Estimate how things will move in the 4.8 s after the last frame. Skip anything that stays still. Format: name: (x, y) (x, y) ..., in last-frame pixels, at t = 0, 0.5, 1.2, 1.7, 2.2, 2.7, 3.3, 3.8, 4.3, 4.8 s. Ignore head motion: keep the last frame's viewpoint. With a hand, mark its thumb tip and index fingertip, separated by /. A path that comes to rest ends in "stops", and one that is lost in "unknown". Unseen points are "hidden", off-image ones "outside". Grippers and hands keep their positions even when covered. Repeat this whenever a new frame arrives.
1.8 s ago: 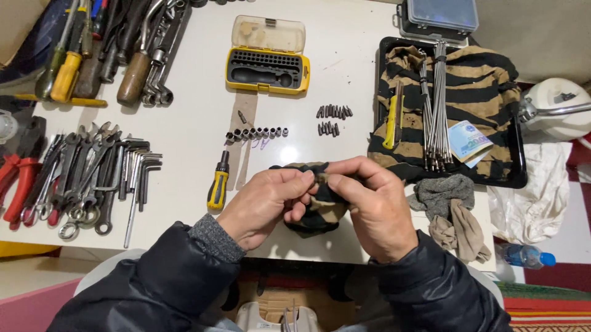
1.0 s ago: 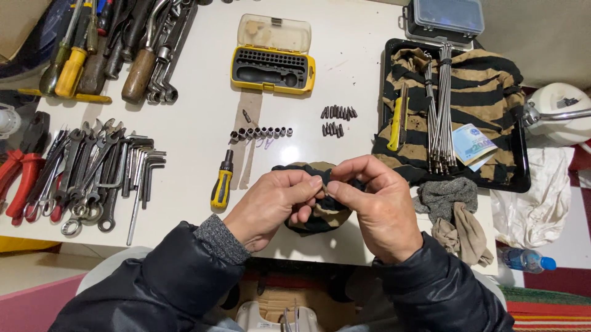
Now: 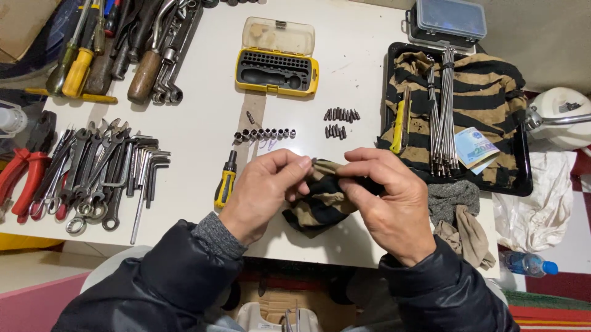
left hand: (307, 159)/(312, 171) (311, 156)/(317, 174) (319, 168)/(325, 180) (328, 179)/(333, 191) (327, 175)/(330, 186) (324, 181)/(330, 192) (331, 181)/(335, 192) stops
right hand: (342, 177)/(339, 166) (323, 192)/(327, 174) (336, 182)/(334, 173) (329, 188)/(327, 179) (341, 185)/(336, 180) (338, 186)/(338, 174) (344, 183)/(344, 172) (342, 187)/(343, 175) stops

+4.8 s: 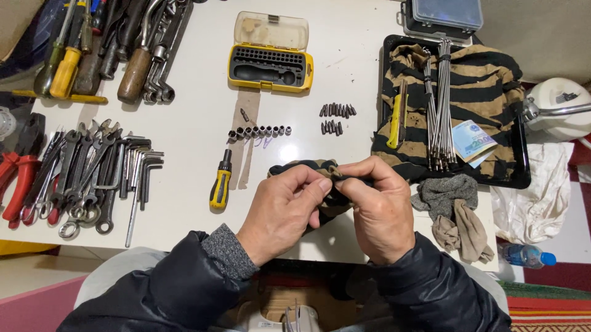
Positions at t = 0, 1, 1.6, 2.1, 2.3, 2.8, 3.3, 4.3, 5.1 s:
left hand: (326, 178)/(332, 190) (327, 180)/(331, 195) (326, 178)/(330, 202) (325, 183)/(329, 199) (325, 184)/(330, 196) stops
right hand: (335, 188)/(337, 173) (336, 189)/(339, 174) (338, 186)/(340, 173) (349, 180)/(353, 169) (336, 187)/(338, 171) (336, 188)/(337, 173) (336, 187)/(339, 173) (335, 186)/(339, 173) (342, 182)/(344, 169)

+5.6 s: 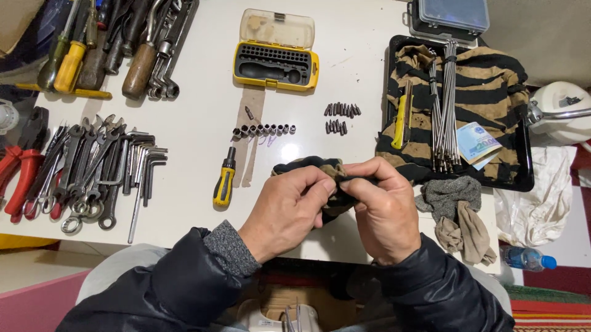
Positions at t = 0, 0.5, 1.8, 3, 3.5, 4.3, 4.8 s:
left hand: (328, 181)/(334, 198) (330, 182)/(335, 201) (326, 178)/(329, 204) (325, 178)/(327, 183) (329, 175)/(330, 179) (328, 172)/(329, 187) (325, 178)/(326, 189)
right hand: (342, 186)/(346, 173) (344, 186)/(346, 174) (339, 188)/(343, 168) (337, 177)/(332, 170) (352, 166)/(343, 165) (345, 175)/(344, 163) (339, 185)/(338, 170)

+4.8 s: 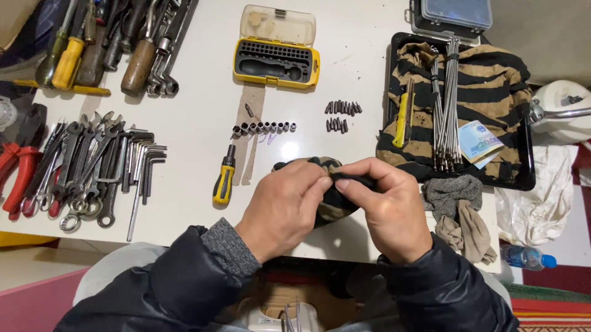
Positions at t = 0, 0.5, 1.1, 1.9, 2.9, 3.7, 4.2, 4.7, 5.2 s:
small metal screwdriver bit: hidden hidden hidden (323, 165) hidden (335, 178) (335, 183) (335, 181) hidden
left hand: (326, 177)/(326, 188) (325, 175)/(324, 199) (325, 172)/(326, 178) (315, 163)/(327, 173) (328, 170)/(332, 188) (332, 175)/(333, 192) (329, 176)/(335, 196) (329, 175)/(335, 196) (322, 174)/(327, 178)
right hand: (339, 184)/(338, 169) (338, 183)/(335, 173) (341, 173)/(340, 161) (345, 169)/(347, 155) (342, 176)/(340, 166) (352, 170)/(350, 157) (354, 170)/(353, 156) (355, 170)/(353, 158) (338, 178)/(336, 165)

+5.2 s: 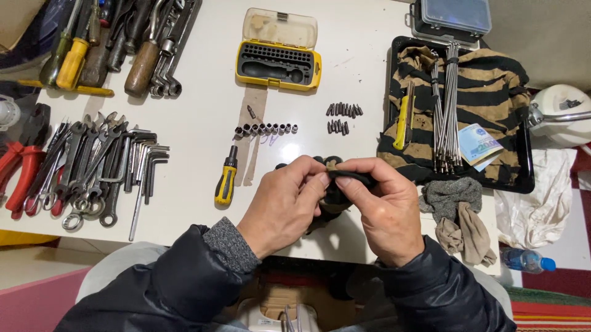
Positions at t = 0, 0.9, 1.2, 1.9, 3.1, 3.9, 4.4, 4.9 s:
left hand: (324, 174)/(329, 178) (325, 183)/(323, 197) (320, 187)/(322, 202) (321, 179)/(322, 189) (324, 181)/(323, 188) (327, 180)/(326, 187) (327, 180)/(325, 189) (319, 183)/(322, 193)
right hand: (340, 178)/(339, 166) (339, 195)/(338, 187) (338, 197)/(335, 190) (335, 189)/(337, 177) (335, 193)/(331, 178) (339, 185)/(338, 176) (333, 181)/(329, 172) (335, 184)/(328, 174)

